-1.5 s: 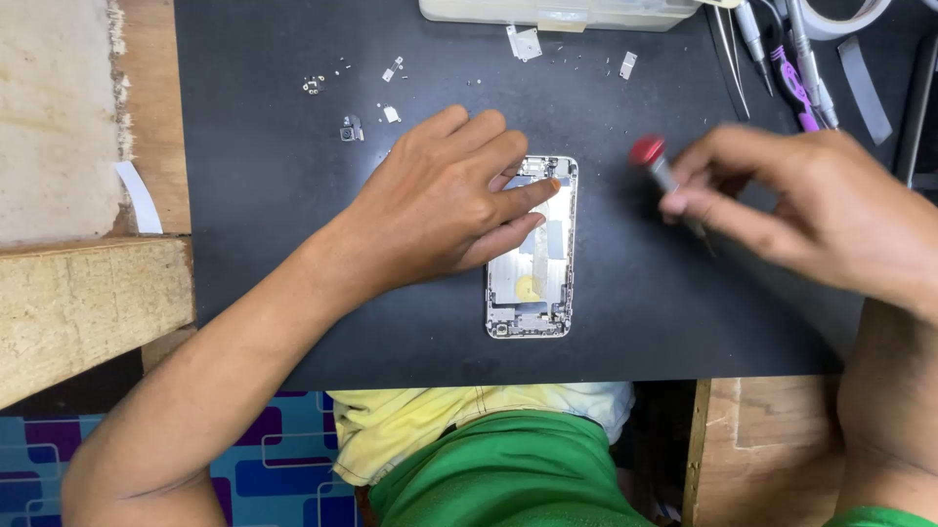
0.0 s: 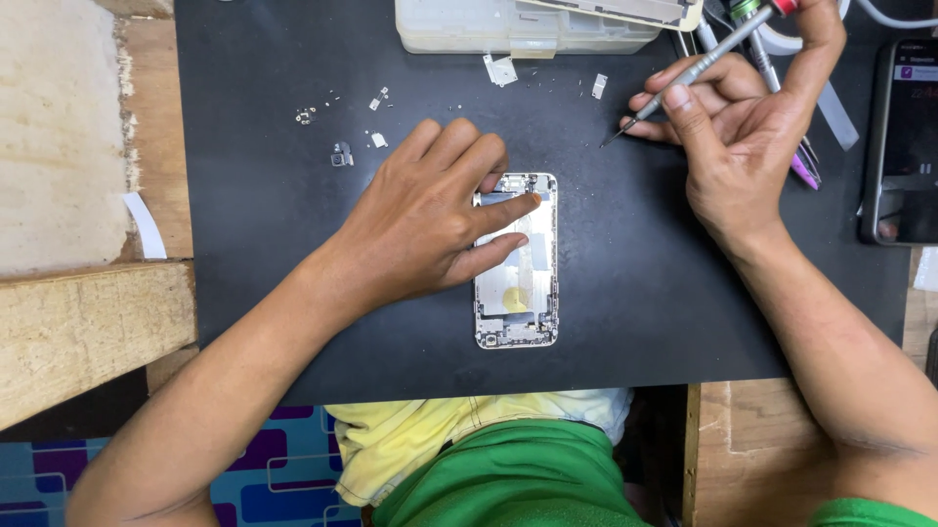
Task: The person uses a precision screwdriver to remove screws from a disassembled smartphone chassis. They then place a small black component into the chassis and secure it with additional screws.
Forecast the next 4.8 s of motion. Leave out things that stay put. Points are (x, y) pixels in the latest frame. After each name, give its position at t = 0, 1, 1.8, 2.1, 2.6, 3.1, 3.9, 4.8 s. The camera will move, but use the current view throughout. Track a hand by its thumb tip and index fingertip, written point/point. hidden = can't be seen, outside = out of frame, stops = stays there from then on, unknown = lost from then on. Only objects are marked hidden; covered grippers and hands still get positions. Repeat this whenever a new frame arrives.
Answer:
red-capped silver precision screwdriver: (701, 66) (708, 69) (626, 165) (624, 164) (604, 173) (601, 171) (606, 178) (600, 180)
right hand: (668, 81)/(794, 5) (672, 77)/(810, 6) (583, 183)/(685, 132) (583, 185)/(682, 128) (579, 192)/(654, 140) (567, 189)/(643, 141) (583, 182)/(656, 156) (571, 189)/(646, 158)

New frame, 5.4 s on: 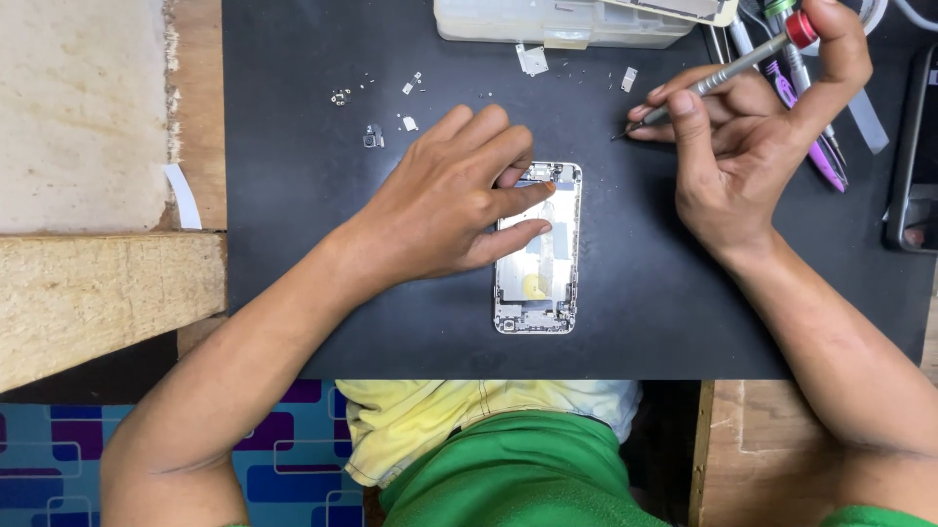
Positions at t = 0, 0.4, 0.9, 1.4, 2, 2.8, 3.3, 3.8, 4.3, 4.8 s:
red-capped silver precision screwdriver: (715, 79) (722, 73) (725, 66) (701, 107) (628, 123) (621, 125) (589, 152) (584, 164) stops
left hand: (553, 217)/(542, 189) (549, 218)/(543, 191) (551, 218)/(536, 191) (541, 236)/(523, 205) (542, 234)/(529, 202) (543, 234)/(522, 204) (543, 235)/(525, 205) (542, 236)/(516, 207) (545, 238)/(508, 208) (501, 183)/(489, 181)
right hand: (677, 84)/(800, 21) (691, 72)/(822, 12) (697, 67)/(829, 5) (672, 108)/(812, 28) (597, 135)/(696, 61) (588, 143)/(677, 69) (570, 168)/(632, 113) (559, 177)/(613, 138) (552, 178)/(613, 135) (569, 171)/(621, 134)

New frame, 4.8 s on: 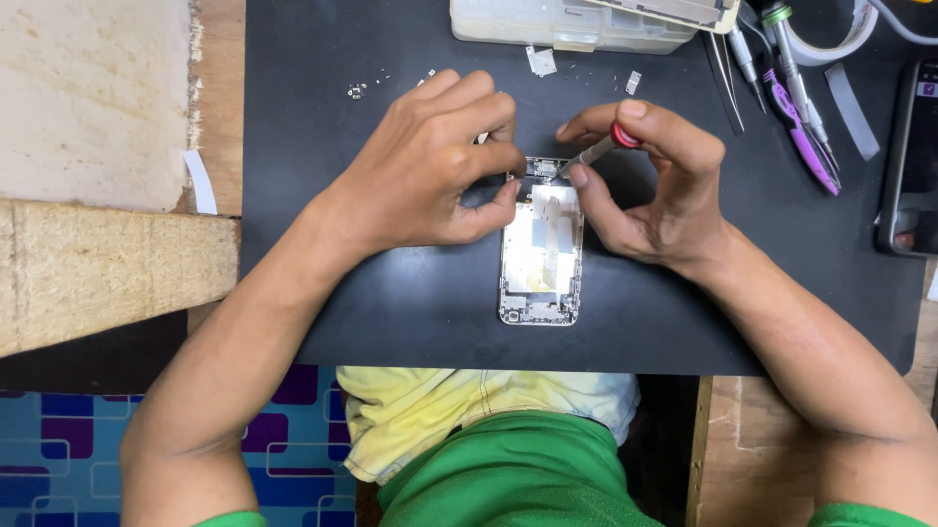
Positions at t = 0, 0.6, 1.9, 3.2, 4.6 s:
red-capped silver precision screwdriver: (594, 152) (607, 143) (572, 226) (713, 126) (713, 122)
left hand: (512, 173)/(501, 172) (502, 142)/(497, 154) (520, 205)/(505, 196) (456, 122)/(455, 109) (487, 129)/(480, 128)
right hand: (577, 162)/(631, 122) (577, 149)/(640, 101) (565, 222)/(534, 197) (706, 118)/(720, 99) (661, 115)/(688, 100)

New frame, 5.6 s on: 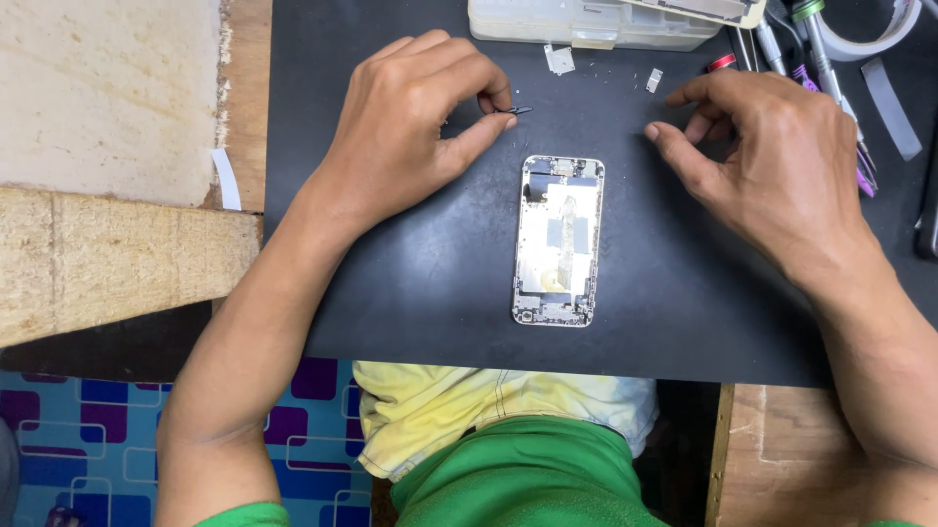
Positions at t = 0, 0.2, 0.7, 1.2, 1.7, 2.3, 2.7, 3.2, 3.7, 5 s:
small black speaker component with silver plate: (503, 111) (508, 106) (512, 140) (506, 112) (552, 153) (570, 160) (549, 179) stops
left hand: (509, 112)/(492, 109) (514, 110)/(502, 98) (502, 129)/(502, 132) (504, 103)/(495, 108) (557, 136)/(562, 128) (560, 149)/(545, 147) (515, 182)/(513, 189) (531, 188)/(514, 189) (541, 202)/(512, 180) (539, 201)/(509, 182)
right hand: (658, 127)/(679, 110) (656, 128)/(677, 108) (656, 129)/(674, 109) (637, 133)/(650, 117) (585, 165)/(600, 127) (592, 157)/(600, 149) (572, 178)/(570, 165) (564, 183)/(564, 170) (560, 180)/(563, 168) (567, 174)/(571, 162)

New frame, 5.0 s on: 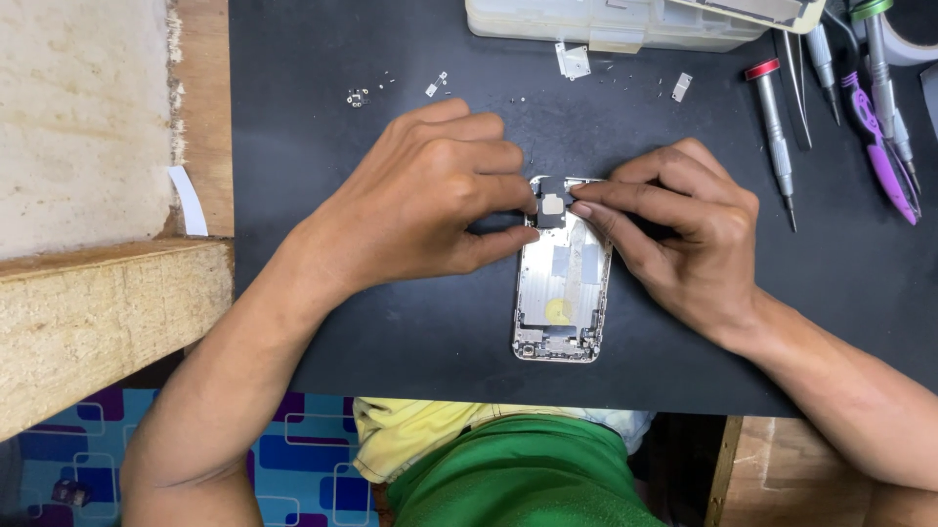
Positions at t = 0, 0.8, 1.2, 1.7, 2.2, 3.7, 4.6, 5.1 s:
left hand: (543, 231)/(510, 211) (547, 224)/(515, 207) (548, 226)/(528, 205) (542, 219)/(504, 216) (542, 221)/(511, 210) (548, 266)/(530, 213) (540, 273)/(533, 202) (540, 286)/(532, 210)
right hand: (576, 202)/(581, 189) (565, 204)/(573, 192) (563, 204)/(569, 192) (588, 199)/(588, 202) (571, 229)/(569, 208) (556, 242)/(548, 224) (563, 251)/(554, 227) (566, 247)/(555, 225)

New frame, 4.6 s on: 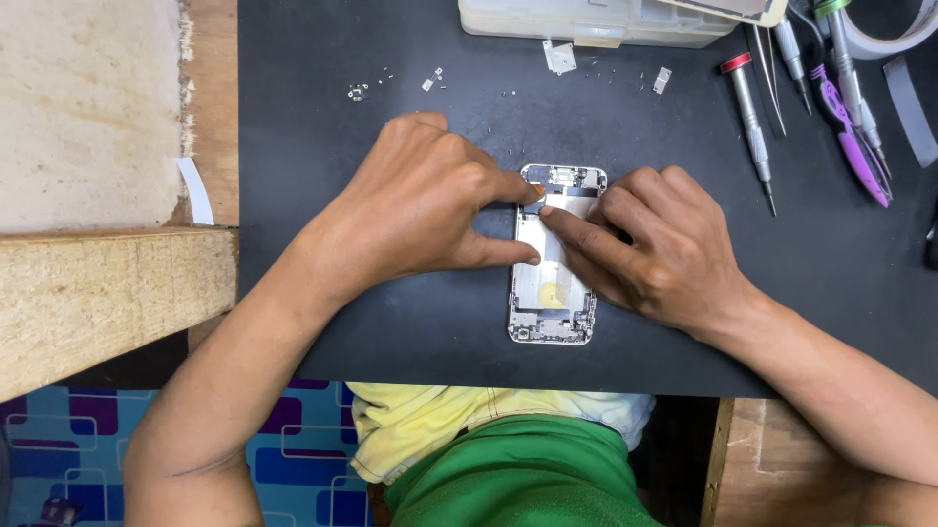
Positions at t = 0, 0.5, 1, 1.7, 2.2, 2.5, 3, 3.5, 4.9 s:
red-capped silver precision screwdriver: (752, 130) (752, 130) (752, 130) (752, 130) (752, 130) (760, 124) (665, 52) (611, 71) (639, 49)
right hand: (556, 234)/(547, 209) (558, 231)/(548, 208) (552, 234)/(540, 214) (562, 228)/(564, 182) (769, 125)/(784, 124) (756, 140)/(774, 142) (628, 75)/outside (591, 90)/outside (620, 51)/outside

